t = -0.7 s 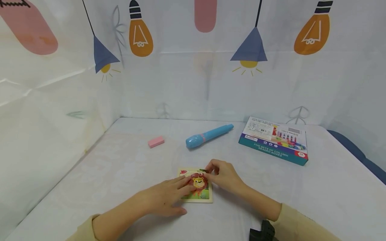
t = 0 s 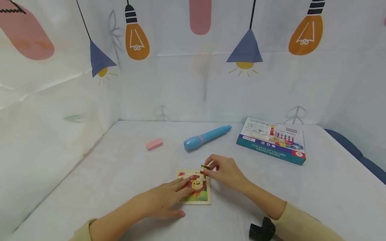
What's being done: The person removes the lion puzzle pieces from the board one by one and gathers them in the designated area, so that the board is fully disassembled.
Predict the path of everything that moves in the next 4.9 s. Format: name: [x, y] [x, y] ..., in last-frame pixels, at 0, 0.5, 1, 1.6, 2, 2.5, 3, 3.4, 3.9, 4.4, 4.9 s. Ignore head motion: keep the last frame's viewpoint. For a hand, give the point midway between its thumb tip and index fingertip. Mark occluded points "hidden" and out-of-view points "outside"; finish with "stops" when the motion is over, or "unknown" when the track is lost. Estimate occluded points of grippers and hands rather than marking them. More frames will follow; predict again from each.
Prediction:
puzzle piece with dark green corner and mane: [205, 171] [217, 171] [232, 172] [250, 177] [251, 178] [254, 186] [254, 188] stops
right hand: [205, 171] [218, 171] [233, 172] [251, 176] [254, 177] [256, 185] [257, 187] [256, 188] [256, 185] [244, 178] [224, 169]

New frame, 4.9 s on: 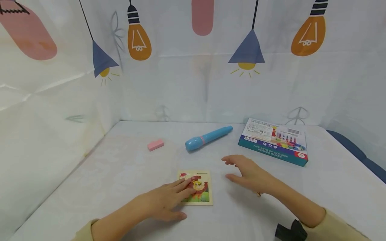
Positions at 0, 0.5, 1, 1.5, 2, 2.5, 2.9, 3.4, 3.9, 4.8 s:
right hand: [225, 170] [206, 179] [196, 188] [195, 189] [195, 190] [195, 190] [196, 183] [195, 183] [197, 182] [196, 189]

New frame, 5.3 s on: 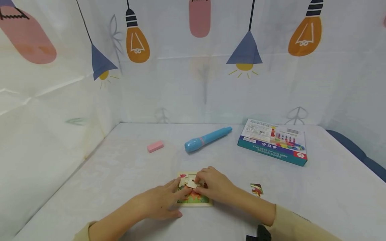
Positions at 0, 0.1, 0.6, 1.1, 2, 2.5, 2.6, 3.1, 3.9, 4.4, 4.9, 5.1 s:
cream puzzle piece with red-brown mane: [192, 183] [192, 183] [192, 182] [192, 182] [196, 177] [205, 178] [206, 180] [215, 181] [229, 187] [236, 188] stops
right hand: [196, 190] [195, 190] [194, 189] [195, 189] [199, 179] [208, 179] [210, 180] [219, 181] [234, 185] [240, 186] stops

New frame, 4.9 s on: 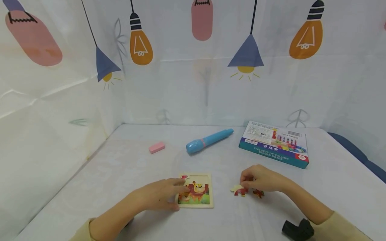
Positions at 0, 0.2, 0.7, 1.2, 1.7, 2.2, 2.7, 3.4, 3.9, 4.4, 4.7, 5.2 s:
right hand: [244, 189] [244, 189] [244, 188] [244, 188] [242, 192] [241, 192] [238, 190] [221, 184] [203, 184] [190, 186] [189, 185] [187, 189]

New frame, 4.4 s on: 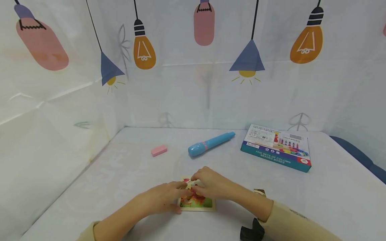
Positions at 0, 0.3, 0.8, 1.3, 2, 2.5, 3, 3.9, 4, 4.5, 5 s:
left hand: [187, 207] [187, 207] [187, 207] [185, 204] [185, 201] [186, 201] [181, 199] stops
right hand: [193, 188] [191, 188] [189, 191] [189, 192] [187, 191] [187, 192] [186, 194] [188, 186] [188, 186] [187, 181] [187, 182]

